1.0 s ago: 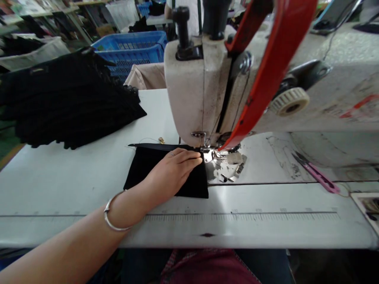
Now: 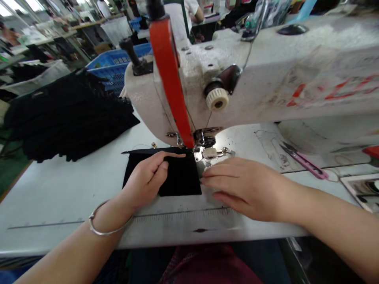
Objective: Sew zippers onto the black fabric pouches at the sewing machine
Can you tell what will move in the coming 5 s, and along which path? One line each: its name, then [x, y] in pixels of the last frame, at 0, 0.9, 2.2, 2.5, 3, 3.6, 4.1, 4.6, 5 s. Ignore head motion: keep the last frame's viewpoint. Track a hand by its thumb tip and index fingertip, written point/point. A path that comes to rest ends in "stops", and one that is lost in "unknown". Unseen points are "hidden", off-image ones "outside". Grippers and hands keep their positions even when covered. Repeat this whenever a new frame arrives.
black zippered fabric pouch: [168, 174] [158, 171] [157, 171] [156, 171] [159, 160] [157, 160] [159, 160] [155, 155] [153, 144]
left hand: [167, 163]/[181, 156] [183, 184]/[197, 165] [186, 182]/[197, 169] [189, 179]/[198, 168] [190, 180]/[195, 176] [189, 181]/[199, 177] [190, 181]/[198, 180] [187, 178]/[195, 176] [186, 159]/[193, 161]
right hand: [219, 195]/[208, 187] [207, 160]/[208, 164] [207, 191]/[204, 195] [203, 195]/[197, 196] [204, 191]/[197, 190] [208, 192]/[203, 194] [211, 182]/[204, 186] [208, 180]/[199, 179] [206, 171]/[198, 163]

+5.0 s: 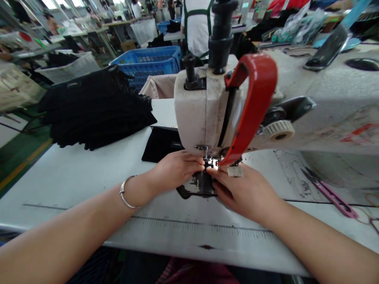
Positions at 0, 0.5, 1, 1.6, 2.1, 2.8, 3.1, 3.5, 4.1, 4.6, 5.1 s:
black zippered fabric pouch: [169, 147] [169, 144] [173, 211] [182, 205] [181, 200] [178, 194] [183, 202] [184, 197] [186, 199] [185, 197] [183, 193]
left hand: [199, 167]/[205, 169] [198, 162]/[204, 163] [195, 180]/[205, 174] [181, 186]/[176, 160] [161, 196]/[154, 169] [157, 191]/[159, 166] [157, 213]/[160, 184] [199, 249]/[210, 243] [199, 252]/[213, 250] [200, 254]/[212, 250] [195, 261]/[209, 250]
right hand: [218, 183]/[210, 173] [216, 182]/[208, 173] [218, 188]/[208, 184] [222, 193]/[209, 187] [203, 246]/[198, 233] [198, 193]/[197, 187] [202, 242]/[199, 239] [215, 258]/[210, 253] [224, 269]/[214, 265] [222, 268]/[213, 264] [223, 264]/[208, 251]

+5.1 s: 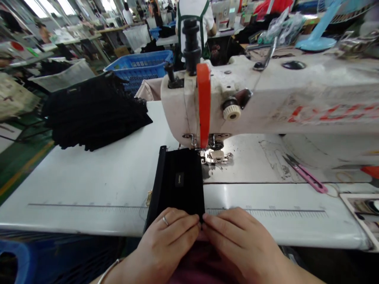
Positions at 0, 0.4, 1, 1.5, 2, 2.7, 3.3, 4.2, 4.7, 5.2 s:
black zippered fabric pouch: [179, 183] [179, 169] [173, 149] [171, 136] [169, 135] [174, 189] [169, 177] [166, 157] [166, 140] [165, 151]
left hand: [191, 240]/[203, 230] [191, 214]/[202, 208] [194, 176]/[199, 176] [193, 156]/[198, 158] [192, 156]/[197, 158] [192, 172]/[201, 165] [199, 196]/[206, 185] [197, 173]/[204, 166] [188, 165]/[194, 161] [195, 169]/[200, 168]
right hand: [214, 239]/[202, 230] [214, 217]/[201, 209] [207, 185]/[200, 177] [207, 178]/[201, 169] [205, 177]/[199, 169] [216, 179]/[200, 171] [214, 177]/[205, 176] [216, 174]/[205, 166] [218, 162]/[219, 164] [207, 171]/[203, 172]

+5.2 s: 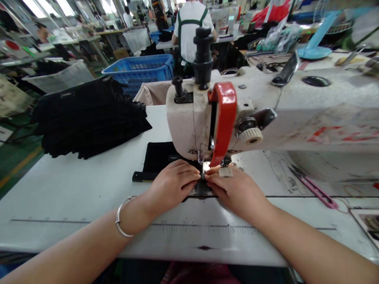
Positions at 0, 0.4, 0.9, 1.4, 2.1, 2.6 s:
left hand: [197, 180]/[202, 179] [197, 180]/[202, 180] [198, 171]/[201, 173] [197, 170]/[201, 171] [195, 168]/[200, 170] [195, 171]/[201, 173]
right hand: [210, 183]/[205, 183] [211, 183]/[206, 184] [211, 176]/[206, 177] [212, 175]/[207, 176] [210, 174]/[207, 174] [209, 176]/[205, 176]

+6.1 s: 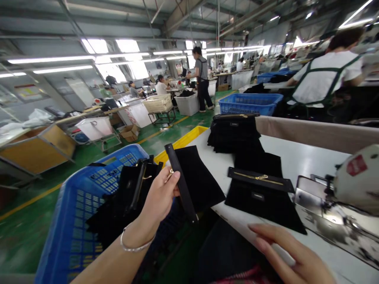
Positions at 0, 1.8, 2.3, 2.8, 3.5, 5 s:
black zippered fabric pouch: [194, 181] [255, 205] [220, 187] [157, 184] hidden hidden
black zippered fabric pouch: [261, 189] [261, 189] [261, 189] [260, 185] [273, 222] outside
left hand: [180, 172]/[181, 174] [229, 203]/[228, 182] [198, 182]/[195, 168] [168, 167]/[166, 161] [265, 212]/[268, 211] [342, 265]/[323, 239]

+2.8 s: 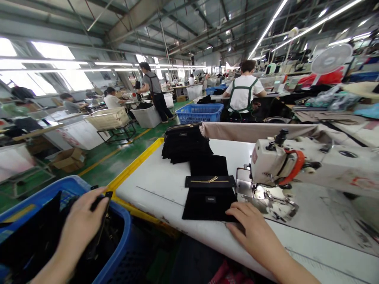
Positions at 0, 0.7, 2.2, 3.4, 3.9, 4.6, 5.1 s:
black zippered fabric pouch: [210, 188] [220, 220] [267, 268] [213, 215] [221, 202] [227, 205] [228, 198]
left hand: [112, 199]/[110, 192] [216, 212]/[218, 209] [253, 240]/[245, 221] [231, 193]/[233, 195] [240, 191]/[245, 192] [248, 189]/[251, 191] [251, 182]/[252, 182]
right hand: [231, 224]/[227, 217] [248, 223]/[248, 217] [269, 247]/[269, 254] [294, 245]/[292, 231] unknown

